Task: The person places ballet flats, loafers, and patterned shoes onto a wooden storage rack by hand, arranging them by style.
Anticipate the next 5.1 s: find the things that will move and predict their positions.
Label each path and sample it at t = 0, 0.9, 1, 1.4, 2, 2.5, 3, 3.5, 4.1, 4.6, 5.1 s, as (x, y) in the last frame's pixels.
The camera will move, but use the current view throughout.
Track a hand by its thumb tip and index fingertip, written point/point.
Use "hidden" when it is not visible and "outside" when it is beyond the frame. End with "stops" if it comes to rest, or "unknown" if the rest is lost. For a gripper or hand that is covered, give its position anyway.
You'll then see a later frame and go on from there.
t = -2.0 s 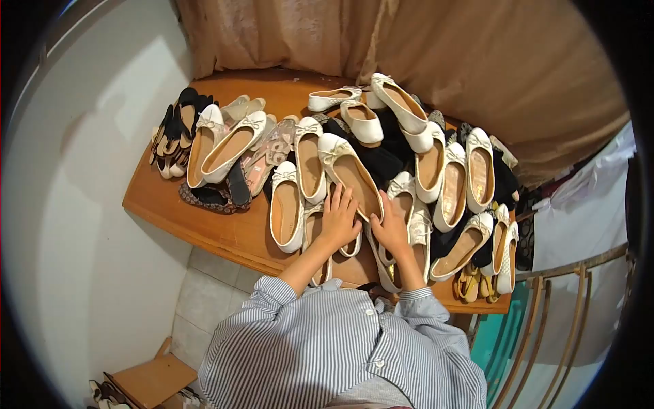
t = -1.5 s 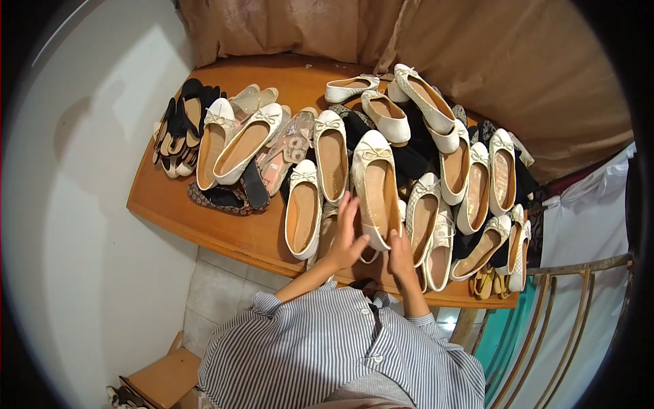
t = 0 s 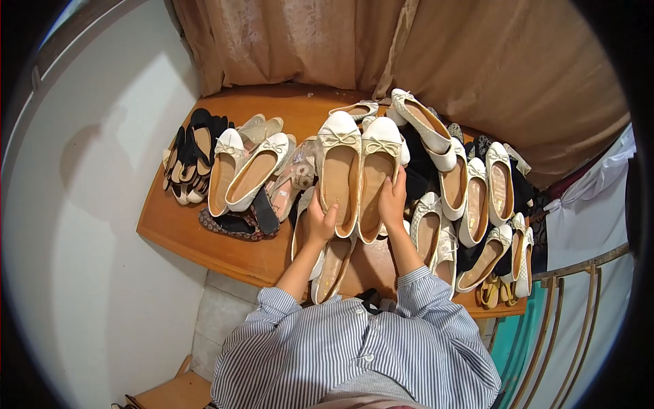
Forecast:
white ballet flat with bow: (379, 176) (389, 177) (389, 178) (380, 183) (378, 196) (382, 192) (499, 201) (582, 341) hidden hidden hidden
white ballet flat with bow: (338, 174) (348, 173) (348, 173) (348, 179) (346, 178) (355, 169) (472, 190) (582, 321) hidden hidden hidden
left hand: (334, 205)/(327, 182) (340, 205)/(334, 178) (340, 206)/(334, 178) (339, 197)/(327, 176) (335, 204)/(329, 186) (351, 198)/(348, 181) (445, 223)/(441, 187) (561, 334)/(571, 311) unknown
right hand: (388, 178)/(396, 163) (399, 178)/(408, 163) (399, 179)/(407, 163) (383, 184)/(402, 168) (382, 207)/(395, 189) (374, 247)/(382, 241) (456, 253)/(465, 258) (547, 350)/(547, 359) unknown

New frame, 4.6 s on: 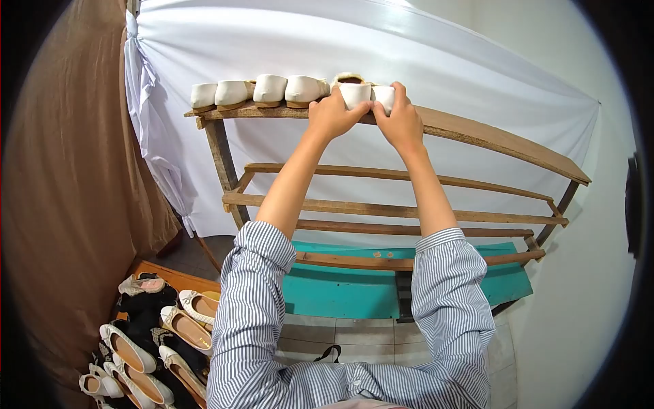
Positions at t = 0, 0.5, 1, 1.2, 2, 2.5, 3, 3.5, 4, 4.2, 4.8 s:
white ballet flat with bow: (383, 98) (381, 95) (374, 93) (371, 92) (376, 93) stops
white ballet flat with bow: (127, 385) (127, 385) (127, 385) (127, 385) (127, 385) (127, 385) (127, 385) (127, 385) (127, 385) (133, 392) (137, 407)
left hand: (370, 105)/(341, 95) (368, 99)/(341, 97) (357, 98)/(333, 82) (352, 98)/(332, 78) (334, 122)/(324, 93) (172, 291)/(149, 264) outside/(136, 400) outside outside/(145, 405) outside outside
right hand: (377, 105)/(394, 88) (376, 101)/(392, 77) (372, 98)/(381, 81) (368, 97)/(378, 81) (335, 113)/(340, 84) (166, 276)/(150, 257) outside/(132, 399) outside outside/(145, 405) (170, 407)/(155, 393) outside

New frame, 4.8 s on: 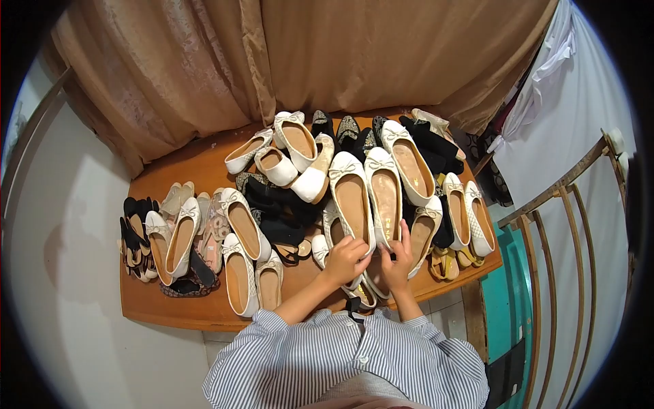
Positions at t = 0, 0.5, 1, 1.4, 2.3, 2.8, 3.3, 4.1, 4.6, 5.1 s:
white ballet flat with bow: (350, 202) (310, 180) (303, 193) (307, 196) (307, 197) (307, 199) (377, 168) (575, 316) hidden hidden
white ballet flat with bow: (384, 196) (348, 177) (338, 192) (341, 192) (341, 195) (338, 196) (419, 177) (575, 334) hidden hidden
left hand: (370, 255)/(364, 253) (330, 241)/(328, 238) (320, 247)/(319, 244) (320, 252)/(320, 248) (327, 247)/(293, 216) (324, 251)/(296, 215) (379, 235)/(357, 189) (531, 342)/(559, 311) unknown
right hand: (383, 246)/(386, 244) (341, 239)/(345, 236) (333, 247)/(337, 243) (333, 245)/(339, 246) (332, 245)/(336, 237) (333, 245)/(337, 238) (391, 233)/(397, 235) (537, 348)/(538, 352) unknown

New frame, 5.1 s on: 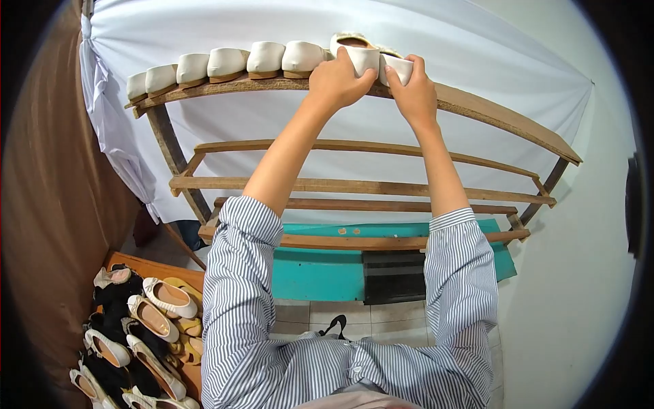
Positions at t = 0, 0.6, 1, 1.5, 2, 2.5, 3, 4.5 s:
white ballet flat with bow: (356, 55) (347, 64) (336, 67) (336, 67) hidden hidden hidden hidden
white ballet flat with bow: (395, 67) (391, 64) (379, 71) (379, 71) hidden hidden hidden hidden
white ballet flat with bow: (107, 348) (107, 348) (107, 348) (107, 348) (107, 348) (114, 345) (109, 366) outside
white ballet flat with bow: (83, 383) (83, 383) (83, 383) (83, 383) (86, 385) (88, 383) (93, 398) (87, 401)
cream ballet flat: (101, 393) (101, 393) (101, 393) (101, 393) (101, 393) (98, 389) (101, 401) outside
black loafer with silver pattern: hidden hidden hidden hidden hidden hidden (79, 355) (90, 387)
left hand: (371, 75)/(340, 61) (359, 97)/(338, 67) (292, 214)/(286, 171) (161, 342)/(135, 318) (109, 401)/(91, 394) (115, 402)/(104, 404) outside (112, 400)/(107, 394)
right hand: (388, 69)/(407, 62) (383, 61)/(412, 59) (323, 99)/(339, 74) (137, 300)/(131, 290) (97, 347)/(91, 325) (111, 345)/(113, 325) (103, 355)/(100, 350) (112, 356)/(104, 346)

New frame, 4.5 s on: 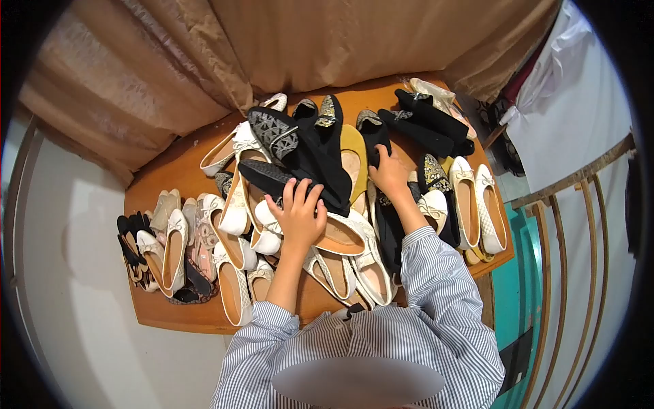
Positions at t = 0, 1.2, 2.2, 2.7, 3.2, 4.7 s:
white ballet flat with bow: (249, 149) (270, 177) stops
cream ballet flat: (268, 227) (290, 186) stops
white ballet flat with low heel: (237, 202) (214, 231) (214, 231) (214, 231) (214, 231) (203, 229)
black loafer with silver pattern: (296, 153) (211, 187) (215, 141) (166, 204) (175, 226) (179, 224)
black loafer with gold pattern: (374, 138) (357, 121) (270, 119) (193, 204) (201, 216) (201, 218)
black loafer with silver pattern: (268, 177) (299, 222) stops
left hand: (319, 203)/(319, 191) (280, 218)/(270, 211) (255, 225)/(246, 204) (195, 254)/(190, 248) (200, 268)/(177, 250) (239, 262)/(219, 242)
right hand: (376, 164)/(380, 147) (374, 167)/(385, 176) (270, 217)/(282, 216) (202, 254)/(197, 237) (232, 272)/(213, 246) (292, 202)/(291, 185)

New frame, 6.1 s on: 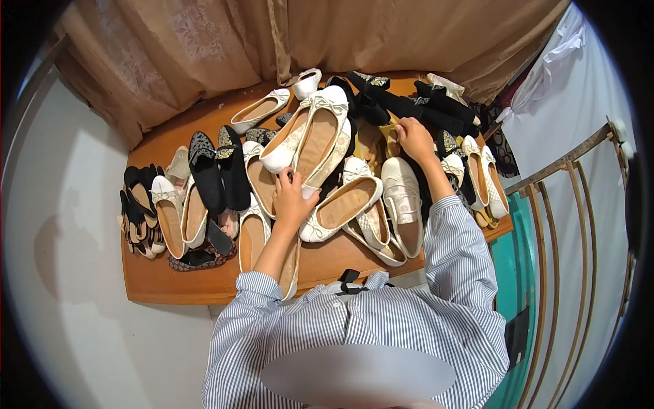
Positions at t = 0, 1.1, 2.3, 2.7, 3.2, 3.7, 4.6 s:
white ballet flat with bow: (320, 134) (336, 107) (336, 107) (336, 107) (336, 107) (336, 107) hidden
cream ballet flat: (332, 162) (342, 141) (342, 141) (342, 141) (342, 141) (342, 141) hidden
mustard yellow ballet flat: (391, 141) (311, 129) (326, 135) (306, 124) (295, 133) (280, 131) (287, 135)
mustard yellow ballet flat: (368, 145) (368, 136) (398, 104) (332, 102) (318, 114) (343, 119) (331, 124)
left hand: (315, 193)/(300, 180) (316, 169)/(327, 148) (317, 160)/(321, 146) (298, 137)/(306, 127) (302, 157)/(311, 147) (283, 150)/(285, 141) (289, 163)/(291, 150)
right hand: (398, 127)/(398, 126) (367, 146)/(375, 144) (386, 124)/(392, 116) (339, 127)/(342, 109) (329, 140)/(329, 136) (357, 136)/(349, 131) (347, 140)/(339, 134)

